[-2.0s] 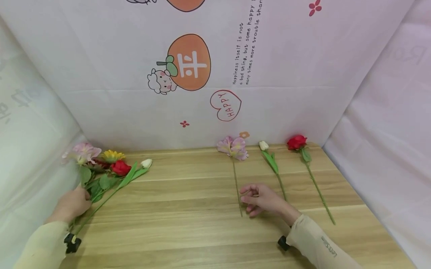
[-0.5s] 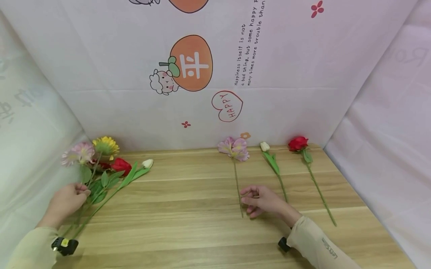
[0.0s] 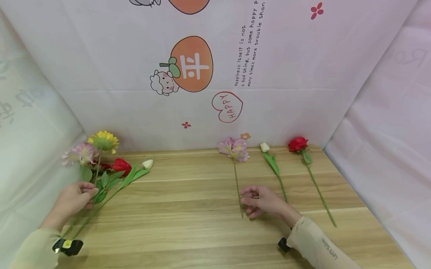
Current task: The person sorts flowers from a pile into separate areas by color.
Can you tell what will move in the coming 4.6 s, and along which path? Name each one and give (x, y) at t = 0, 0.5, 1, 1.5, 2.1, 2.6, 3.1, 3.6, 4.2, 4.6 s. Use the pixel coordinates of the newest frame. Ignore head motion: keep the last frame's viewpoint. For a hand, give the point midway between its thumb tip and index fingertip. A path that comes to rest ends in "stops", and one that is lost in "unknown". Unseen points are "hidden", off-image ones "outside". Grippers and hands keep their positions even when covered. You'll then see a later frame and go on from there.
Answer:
yellow sunflower: (98, 164) (112, 160) (137, 163) (161, 165) (174, 163) (179, 165) (180, 170) (183, 171) stops
left hand: (100, 189) (117, 186) (141, 186) (166, 186) (183, 183) (185, 183) (184, 183) (186, 183) (186, 187) (187, 187)
right hand: (245, 198) (241, 197) (230, 198) (208, 205) (185, 211) (185, 210) (185, 211) (187, 208) (189, 204) (201, 199)

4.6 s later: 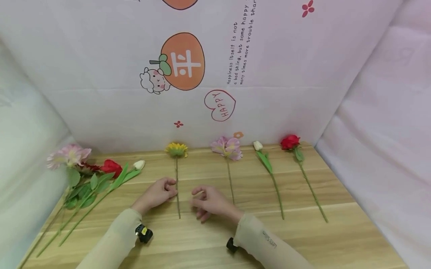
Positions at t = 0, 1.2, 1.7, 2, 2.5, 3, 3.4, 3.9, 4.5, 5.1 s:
white tulip: (116, 185) (116, 185) (116, 185) (116, 185) (117, 188) (117, 189) (117, 189) (118, 190) (121, 181) (138, 174)
left hand: (180, 187) (118, 201) (107, 205) (103, 208) (106, 211) (106, 214) (106, 215) (107, 214) (120, 202) (140, 190)
right hand: (195, 199) (249, 183) (258, 181) (260, 182) (260, 183) (257, 189) (255, 192) (256, 194) (255, 196) (252, 198)

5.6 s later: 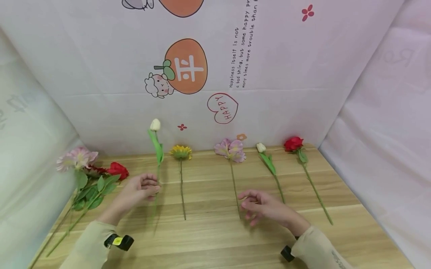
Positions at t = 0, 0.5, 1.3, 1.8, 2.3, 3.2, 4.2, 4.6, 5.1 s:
white tulip: (158, 167) (179, 162) (205, 162) (205, 166) (211, 167) (245, 164) (269, 170) stops
left hand: (163, 183) (183, 179) (210, 178) (213, 173) (216, 170) (201, 178) (170, 186) (160, 191) (145, 195)
right hand: (245, 202) (230, 205) (211, 202) (213, 207) (215, 200) (251, 191) (275, 192) (279, 192) (282, 191)

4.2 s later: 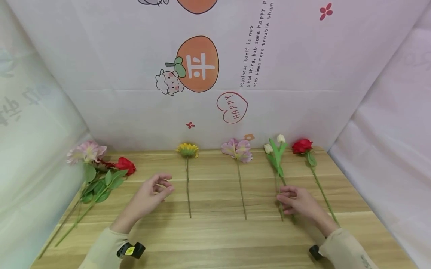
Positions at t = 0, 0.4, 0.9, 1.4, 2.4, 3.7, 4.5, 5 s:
left hand: (177, 184) (167, 188) (152, 192) (136, 195) (121, 197) (94, 209) (92, 215) (92, 215)
right hand: (282, 194) (286, 195) (289, 194) (290, 193) (291, 192) (288, 189) (285, 190) (284, 191)

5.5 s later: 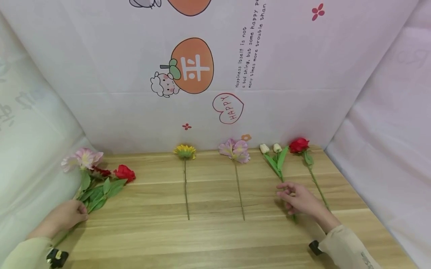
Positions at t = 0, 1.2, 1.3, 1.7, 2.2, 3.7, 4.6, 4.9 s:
red rose: hidden (139, 162) (143, 158) (161, 151) (185, 150) (219, 154) (233, 152) (257, 147)
right hand: (281, 191) (275, 191) (274, 191) (265, 191) (244, 194) (223, 196) (235, 190) (255, 182)

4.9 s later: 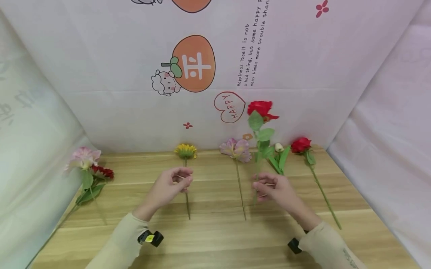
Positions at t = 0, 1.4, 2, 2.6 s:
red rose: (259, 146) (319, 172) stops
left hand: (197, 176) (103, 205) (93, 210) (82, 209)
right hand: (257, 182) (330, 192) (330, 191) (328, 188)

